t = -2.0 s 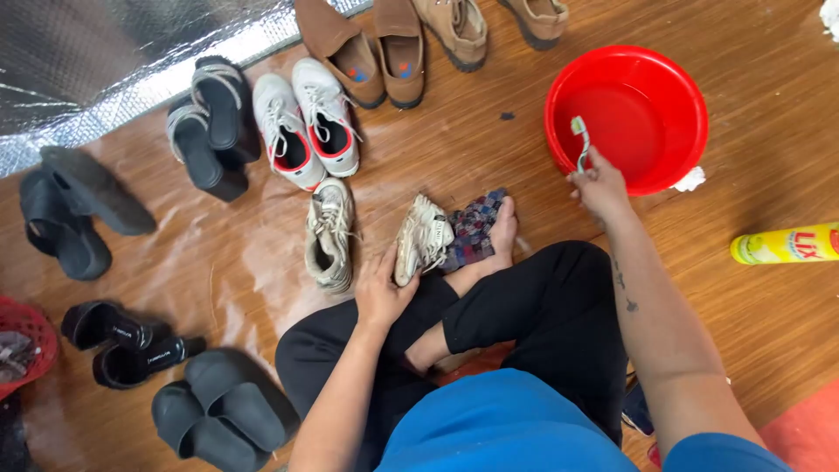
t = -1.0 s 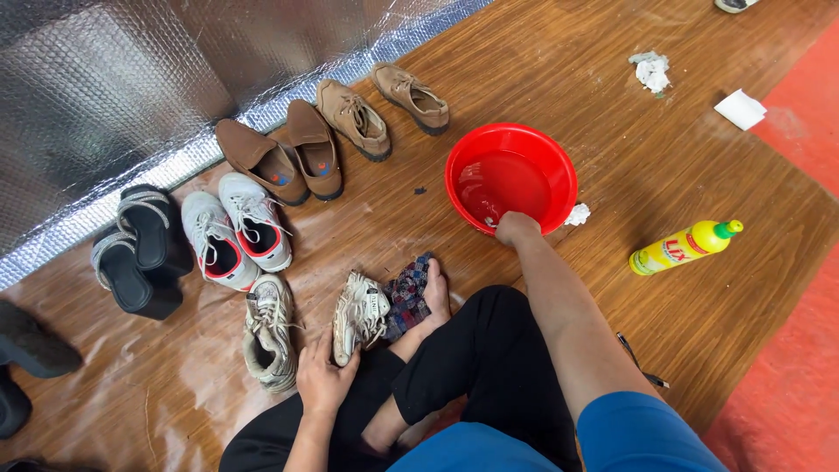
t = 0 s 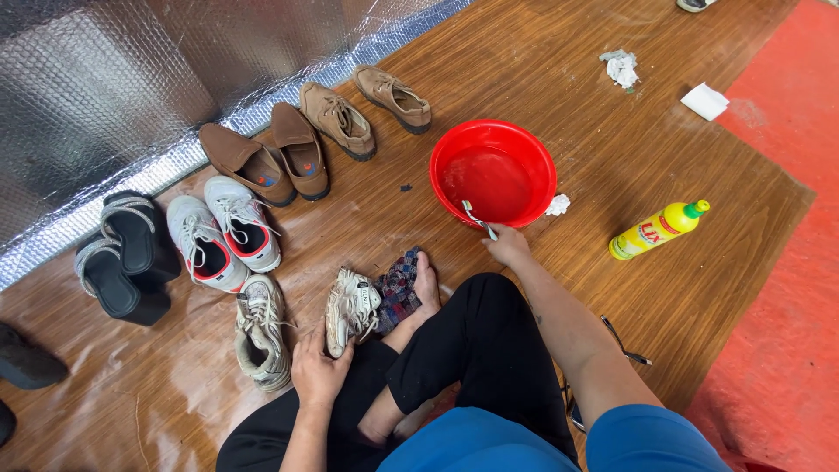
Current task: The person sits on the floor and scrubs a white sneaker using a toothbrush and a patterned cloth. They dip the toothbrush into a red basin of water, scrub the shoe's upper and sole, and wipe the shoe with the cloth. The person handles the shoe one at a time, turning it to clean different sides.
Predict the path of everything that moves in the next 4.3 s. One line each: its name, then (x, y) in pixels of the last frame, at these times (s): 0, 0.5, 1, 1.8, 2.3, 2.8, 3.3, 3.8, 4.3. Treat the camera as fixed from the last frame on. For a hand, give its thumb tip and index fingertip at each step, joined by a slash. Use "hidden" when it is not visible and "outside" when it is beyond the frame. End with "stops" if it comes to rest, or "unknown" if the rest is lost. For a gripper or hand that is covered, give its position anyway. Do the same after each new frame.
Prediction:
white and green toothbrush: (478, 222) (475, 188) (469, 217) (463, 166) (515, 180) (506, 223) (497, 193) (509, 158) (485, 217)
right hand: (482, 238)/(487, 223) (471, 218)/(466, 225) (451, 223)/(447, 230) (461, 197)/(456, 199) (520, 199)/(517, 208) (514, 237)/(516, 240) (514, 206)/(505, 211) (507, 183)/(503, 192) (485, 234)/(484, 233)

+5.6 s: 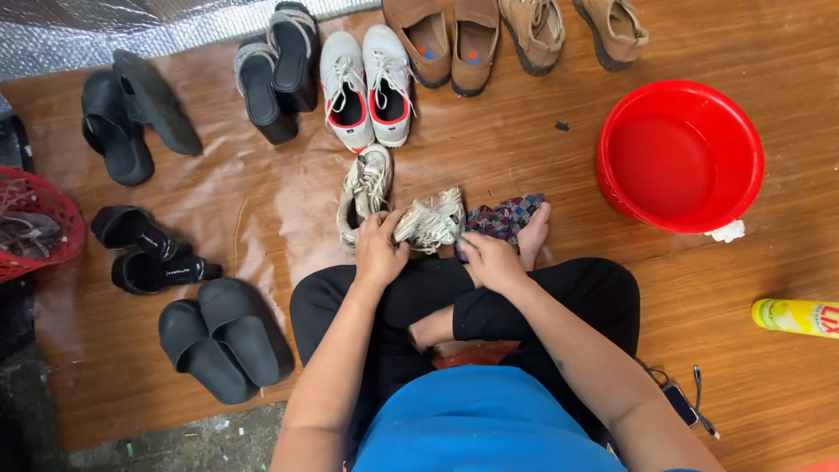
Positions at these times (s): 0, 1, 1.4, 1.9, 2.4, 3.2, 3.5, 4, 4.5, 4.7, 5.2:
white and green toothbrush: (461, 229) (456, 220) (462, 219) (477, 215) (464, 212) (468, 217) (466, 219) (464, 217) (465, 222) (468, 219) (473, 213)
dirty off-white sneaker: (430, 222) (430, 223) (425, 219) (422, 219) (425, 218) (415, 221) stops
left hand: (402, 245)/(403, 214) (398, 245)/(398, 214) (390, 240)/(387, 212) (390, 224)/(367, 213) (399, 238)/(383, 217) (341, 221)/(345, 240) (343, 189)/(373, 225) (358, 212)/(386, 247) (351, 215)/(376, 246) (342, 214)/(365, 244) (367, 199)/(365, 230)
right hand: (464, 245)/(462, 235) (473, 239)/(469, 228) (474, 235)/(473, 228) (481, 232)/(480, 227) (478, 230)/(476, 224) (476, 233)/(475, 226) (473, 233)/(474, 225) (472, 232)/(472, 224) (474, 233)/(473, 225) (475, 231)/(475, 222) (482, 229)/(482, 224)

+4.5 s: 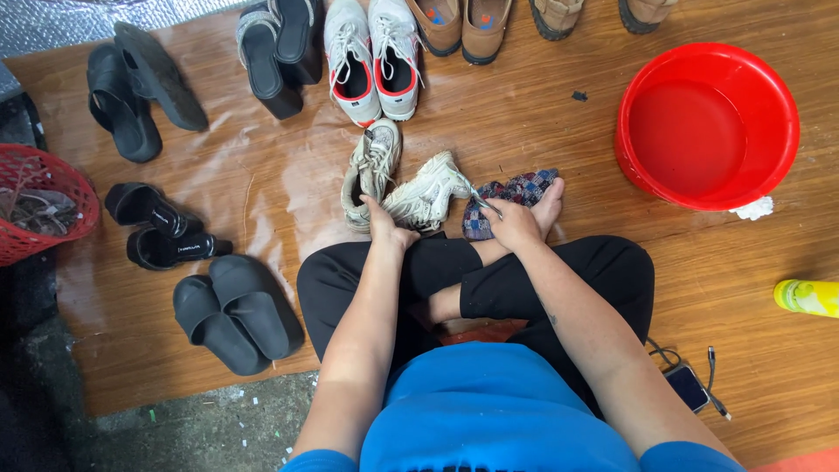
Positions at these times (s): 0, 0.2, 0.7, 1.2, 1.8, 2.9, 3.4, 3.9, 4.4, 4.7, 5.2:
white and green toothbrush: (477, 198) (480, 195) (485, 188) (505, 169) (470, 206) (481, 202) (472, 196) (480, 187) (466, 201) (494, 189) (482, 197)
left hand: (359, 190)/(385, 221) (350, 189)/(374, 219) (376, 173)/(375, 206) (412, 203)/(391, 173) (422, 218)/(405, 195) (417, 219)/(403, 195) (418, 223)/(401, 197) (415, 224)/(403, 196) (416, 229)/(408, 200) (418, 233)/(412, 203) (414, 235)/(411, 204)
right hand: (486, 209)/(485, 200) (487, 207)/(487, 198) (494, 205)/(494, 199) (507, 199)/(503, 193) (478, 231)/(475, 222) (489, 232)/(486, 216) (483, 217)/(478, 201) (490, 208)/(486, 194) (483, 222)/(476, 206) (480, 224)/(474, 207) (491, 218)/(487, 203)

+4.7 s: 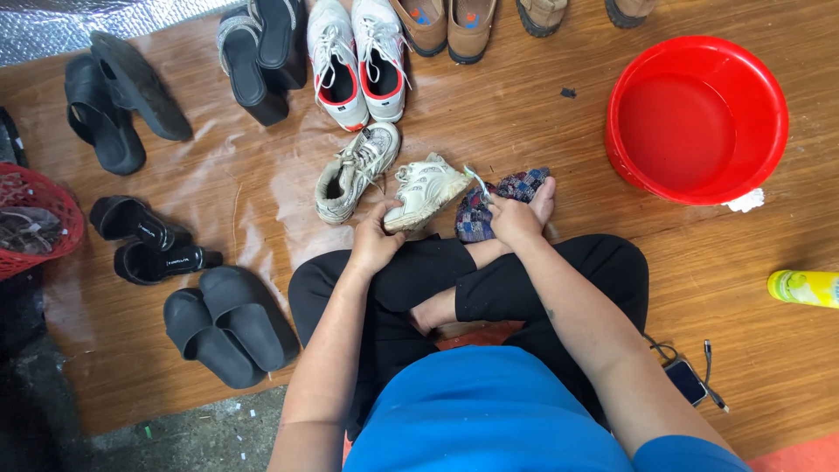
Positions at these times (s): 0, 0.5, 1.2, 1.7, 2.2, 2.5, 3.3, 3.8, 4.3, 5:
white and green toothbrush: (482, 187) (471, 195) (475, 195) (485, 196) (491, 202) (484, 200) (497, 163) (489, 166) (487, 173) (473, 224)
dirty off-white sneaker: (426, 191) (422, 194) (420, 197) (430, 199) (438, 204) (434, 200) (427, 185) (402, 193) (395, 203) (431, 193)
left hand: (407, 234)/(400, 205) (403, 238)/(399, 206) (402, 237)/(396, 207) (404, 242)/(411, 212) (402, 249)/(415, 223) (405, 248)/(414, 220) (426, 215)/(420, 182) (461, 198)/(438, 151) (451, 202)/(434, 159) (433, 226)/(407, 177)
right hand: (470, 223)/(463, 206) (481, 216)/(477, 201) (520, 189)/(517, 181) (483, 220)/(477, 207) (499, 216)/(496, 208) (499, 220)/(496, 211) (503, 193)/(506, 178) (499, 193)/(498, 180) (497, 192)/(492, 178) (484, 244)/(480, 224)

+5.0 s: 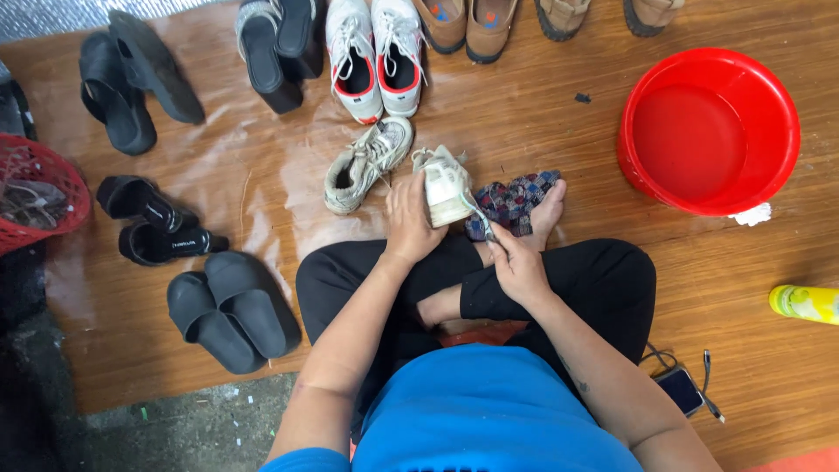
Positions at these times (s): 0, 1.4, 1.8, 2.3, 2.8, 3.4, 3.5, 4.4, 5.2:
white and green toothbrush: (484, 220) (512, 223) (484, 219) (478, 218) (487, 209) (472, 221) (478, 216) (466, 205) (453, 208)
dirty off-white sneaker: (444, 186) (453, 195) (451, 191) (448, 189) (425, 188) stops
left hand: (444, 220)/(421, 169) (447, 233)/(442, 177) (446, 231)/(437, 174) (446, 228)/(431, 172) (438, 233)/(388, 164) (433, 235)/(392, 171) (436, 238)/(400, 173) (434, 236)/(392, 173) (425, 234)/(387, 171)
right hand: (494, 240)/(491, 221) (524, 228)/(525, 221) (499, 226)/(499, 216) (485, 225)/(486, 216) (496, 226)/(492, 224) (483, 234)/(479, 225) (487, 232)/(484, 222) (471, 228)/(473, 219) (461, 224)/(457, 223)

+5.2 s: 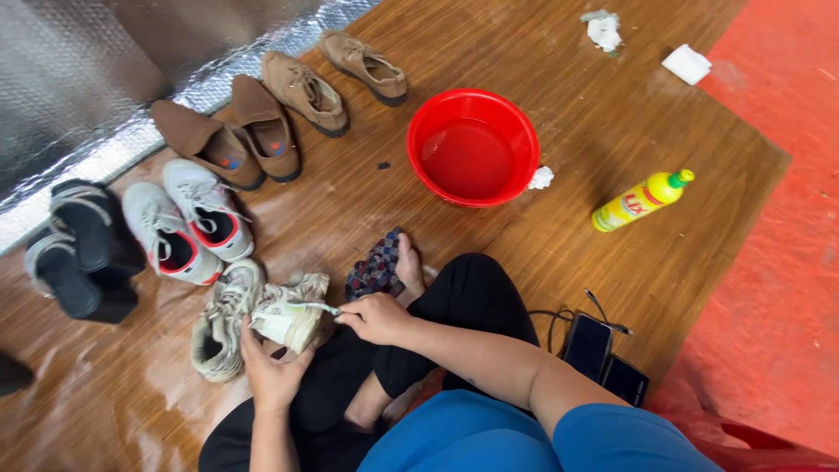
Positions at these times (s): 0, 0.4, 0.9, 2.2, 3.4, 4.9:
white and green toothbrush: (324, 308) (325, 333) (338, 295) (352, 277) (346, 278) (359, 283)
left hand: (311, 346)/(244, 315) (311, 329)/(238, 318) (313, 336)/(239, 316) (323, 341)/(252, 312) (312, 336)/(236, 317) (292, 366)/(232, 321)
right hand: (337, 318)/(336, 318) (345, 337)/(341, 327) (354, 310)/(351, 303) (366, 290)/(365, 286) (359, 292)/(356, 286) (367, 294)/(373, 297)

